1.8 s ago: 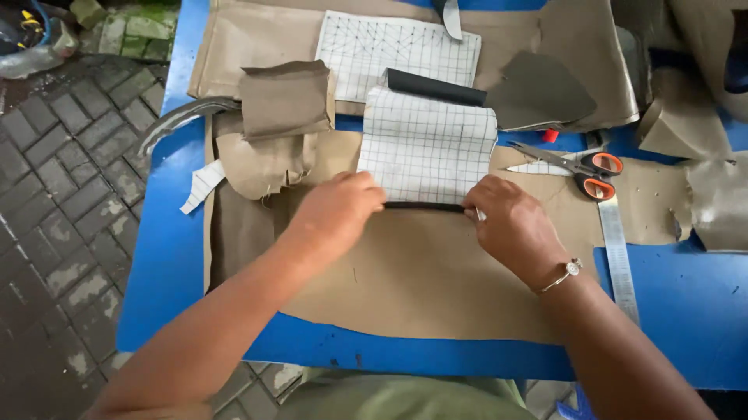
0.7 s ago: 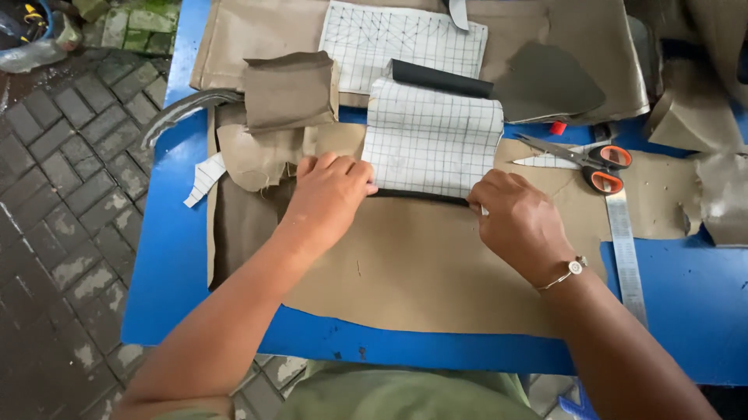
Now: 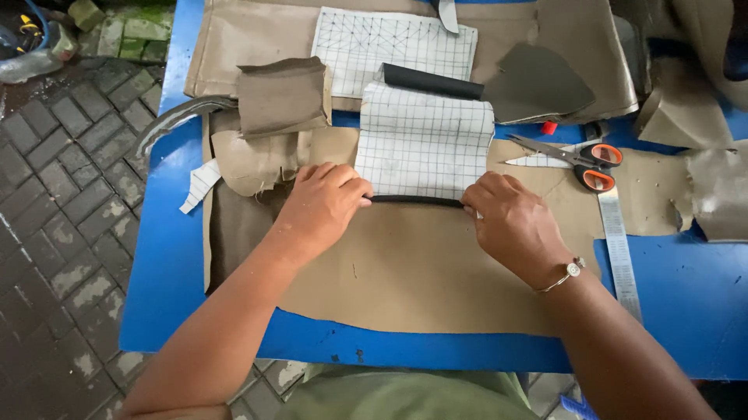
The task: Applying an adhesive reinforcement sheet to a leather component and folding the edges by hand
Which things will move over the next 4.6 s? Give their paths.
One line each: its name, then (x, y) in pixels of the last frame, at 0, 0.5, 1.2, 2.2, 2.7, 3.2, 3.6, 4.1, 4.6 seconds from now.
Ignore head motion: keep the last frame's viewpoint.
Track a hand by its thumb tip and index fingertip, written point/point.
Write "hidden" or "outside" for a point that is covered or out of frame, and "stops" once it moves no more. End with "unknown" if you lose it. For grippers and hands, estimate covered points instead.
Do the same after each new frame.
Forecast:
small white glue bottle: (478, 215) (478, 213) (477, 214) (518, 164) (438, 176) (368, 166) (404, 174) (458, 178) (482, 185)
left hand: (368, 202)/(363, 196) (376, 208)/(383, 204) (436, 255)/(428, 197) (439, 258)/(430, 202) (440, 260)/(431, 200) (440, 263)/(419, 218) (438, 265)/(423, 223) (437, 262)/(432, 204) (438, 261)/(432, 204)
right hand: (471, 207)/(469, 207) (469, 208)/(470, 206) (466, 207)/(467, 206) (492, 174)/(494, 159) (412, 180)/(409, 170) (350, 174)/(349, 169) (393, 180)/(393, 177) (443, 187)/(444, 182) (468, 191)/(465, 186)

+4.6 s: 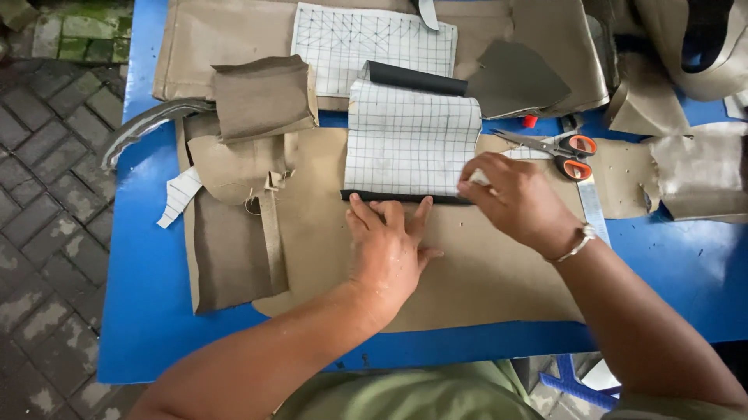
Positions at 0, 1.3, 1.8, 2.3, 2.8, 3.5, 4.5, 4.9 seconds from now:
small white glue bottle: (479, 178) hidden hidden hidden hidden hidden hidden (457, 205)
left hand: (437, 256)/(429, 200) (399, 209)/(400, 211) (394, 208)/(403, 208) (392, 200)/(402, 199) (416, 209)/(413, 212) (440, 226)/(436, 200) (443, 242)/(436, 201) (392, 202)/(390, 203)
right hand: (465, 185)/(462, 180) (446, 208)/(452, 205) (445, 206)/(450, 205) (451, 200)/(445, 201) (448, 198)/(445, 198) (463, 197)/(466, 189) (457, 197)/(450, 198) (456, 203)/(451, 203)

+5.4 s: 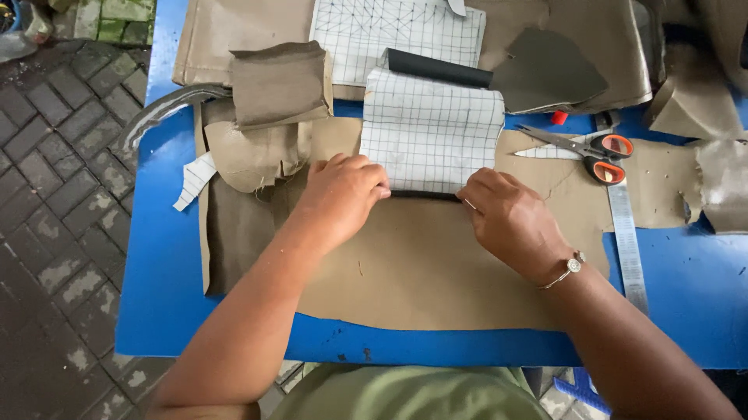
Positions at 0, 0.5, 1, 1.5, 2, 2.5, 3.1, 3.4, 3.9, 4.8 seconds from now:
small white glue bottle: (470, 204) (469, 203) (469, 202) (468, 203) (468, 203) (467, 203) (467, 203) (468, 203) (465, 202) (479, 190)
left hand: (383, 191)/(381, 194) (368, 195)/(365, 197) (351, 183)/(350, 182) (387, 184)/(388, 170) (378, 194)/(375, 193) (375, 191)/(375, 192) (372, 197)/(370, 201) (364, 190)/(365, 186) (371, 199)/(372, 199) (446, 245)/(439, 194)

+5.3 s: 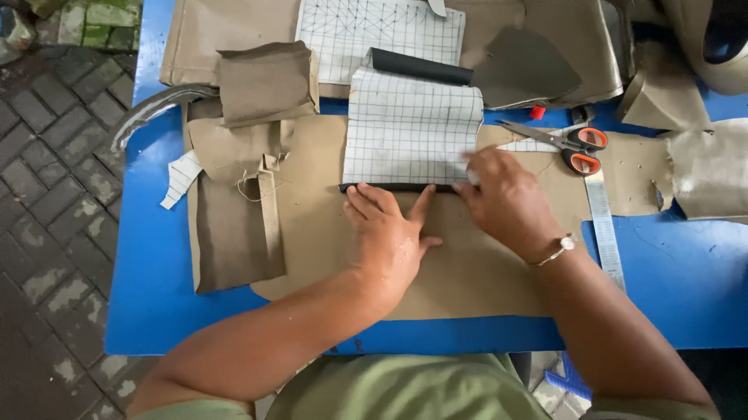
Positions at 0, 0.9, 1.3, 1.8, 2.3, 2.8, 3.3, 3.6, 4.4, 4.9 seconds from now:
small white glue bottle: (472, 176) (347, 158) (370, 160) (439, 164) (465, 171) (482, 172) (453, 195) stops
left hand: (437, 244)/(433, 185) (431, 234)/(403, 199) (436, 245)/(412, 202) (440, 247)/(434, 188) (439, 247)/(431, 195) (431, 242)/(430, 193) (397, 201)/(401, 197) (396, 196)/(396, 203) (393, 192)/(397, 201) (392, 182)/(402, 187)
right hand: (454, 181)/(466, 166) (331, 155)/(324, 163) (356, 164)/(354, 170) (418, 169)/(416, 172) (444, 173)/(445, 175) (464, 173)/(469, 165) (447, 200)/(454, 194) (450, 198)/(454, 194) (447, 196)/(446, 190) (450, 191)/(446, 185)

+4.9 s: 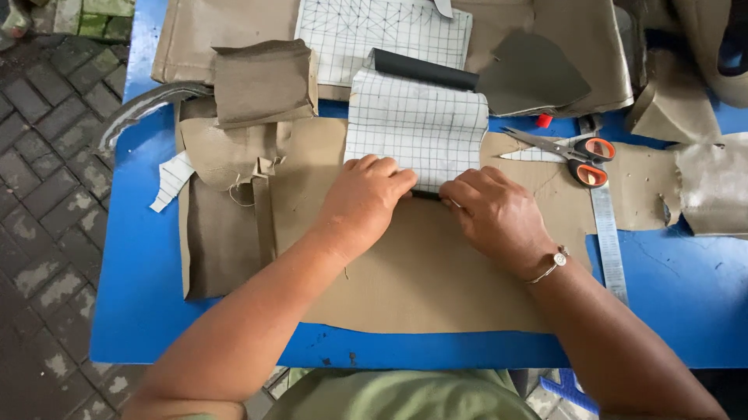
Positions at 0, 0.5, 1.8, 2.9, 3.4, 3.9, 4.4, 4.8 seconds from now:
left hand: (392, 189)/(401, 194) (392, 207)/(401, 205) (394, 204)/(388, 200) (389, 208)/(385, 207) (389, 203)/(383, 208) (385, 189)/(389, 193) (399, 208)/(396, 207) (420, 244)/(419, 201)
right hand: (451, 200)/(447, 194) (449, 194)/(451, 185) (447, 203)/(453, 197) (447, 211)/(447, 199) (441, 214)/(443, 206) (447, 205)/(445, 196) stops

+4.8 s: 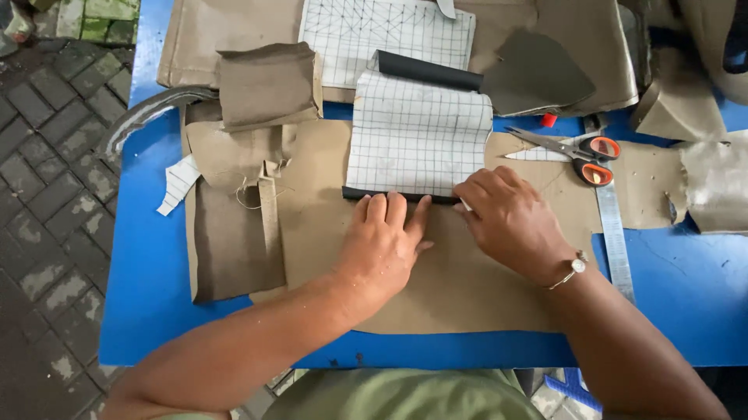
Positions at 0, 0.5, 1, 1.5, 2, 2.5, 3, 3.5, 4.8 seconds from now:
small white glue bottle: (465, 204) (485, 198) (425, 174) (369, 167) (441, 168) (486, 179) (485, 184) (466, 208) hidden
left hand: (426, 245)/(425, 201) (433, 251)/(427, 199) (440, 264)/(427, 202) (434, 265)/(417, 214) (435, 266)/(423, 206) (433, 265)/(423, 202) (433, 266)/(422, 203) (403, 216)/(404, 198) (399, 212)/(397, 219)
right hand: (457, 206)/(458, 197) (469, 203)/(466, 188) (401, 179)/(398, 182) (347, 176)/(352, 176) (417, 177)/(421, 172) (458, 185)/(460, 182) (464, 187)/(466, 186) (449, 210)/(452, 195) (448, 223)/(445, 213)

